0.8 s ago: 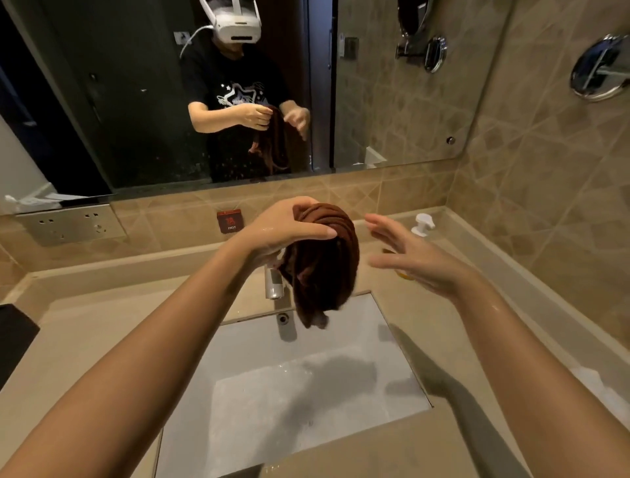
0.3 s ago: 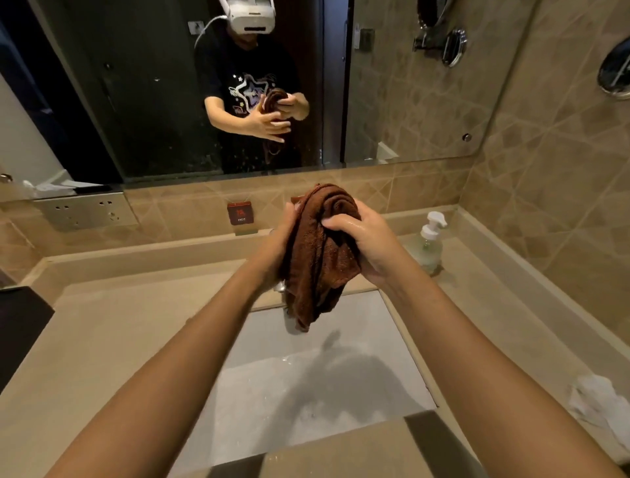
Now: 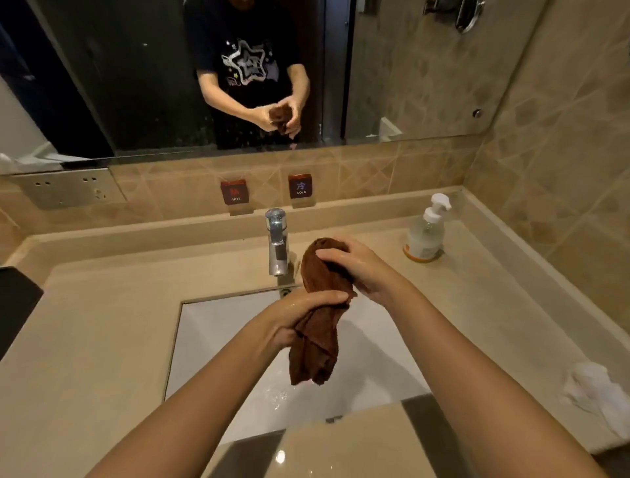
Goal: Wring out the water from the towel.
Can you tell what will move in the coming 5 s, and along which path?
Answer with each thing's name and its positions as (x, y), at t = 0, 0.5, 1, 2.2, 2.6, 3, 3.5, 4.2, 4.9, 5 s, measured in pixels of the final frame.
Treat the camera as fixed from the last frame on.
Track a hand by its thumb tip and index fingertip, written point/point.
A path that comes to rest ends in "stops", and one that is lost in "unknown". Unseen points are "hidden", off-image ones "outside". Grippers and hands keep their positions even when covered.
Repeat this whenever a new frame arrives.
brown towel: (321, 309) (309, 359) (314, 349) (312, 350) (322, 350) (317, 339) (307, 280) (320, 294) (333, 281) (333, 279)
left hand: (350, 294)/(352, 295) (332, 352)/(326, 353) (333, 324)/(340, 334) (335, 341)/(322, 343) (343, 340)/(327, 348) (341, 317)/(333, 329) (333, 272)/(338, 269) (332, 281)/(333, 293) (335, 270)/(360, 269) unknown
right hand: (317, 250)/(316, 244) (326, 295)/(336, 315) (330, 278)/(319, 281) (320, 299)/(333, 309) (311, 285)/(333, 310) (326, 254)/(328, 291) (353, 280)/(336, 292) (345, 302)/(337, 328) (367, 247)/(369, 260) (364, 253)/(367, 263)

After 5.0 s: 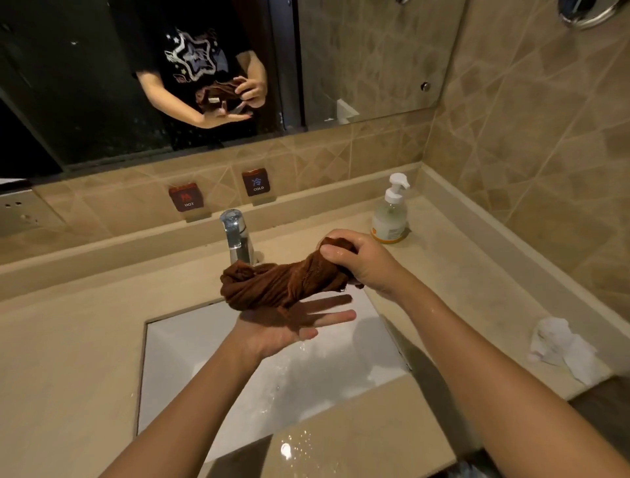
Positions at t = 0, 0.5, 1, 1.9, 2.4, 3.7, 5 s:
brown towel: (288, 279) (305, 327) (302, 336) (306, 333) (300, 345) (311, 326) (336, 274)
right hand: (318, 247)/(322, 258) (311, 262)/(338, 282) (296, 280)/(319, 301) (292, 248)/(309, 264) (286, 280)/(292, 284) (337, 215)/(336, 251) (364, 245)/(357, 244)

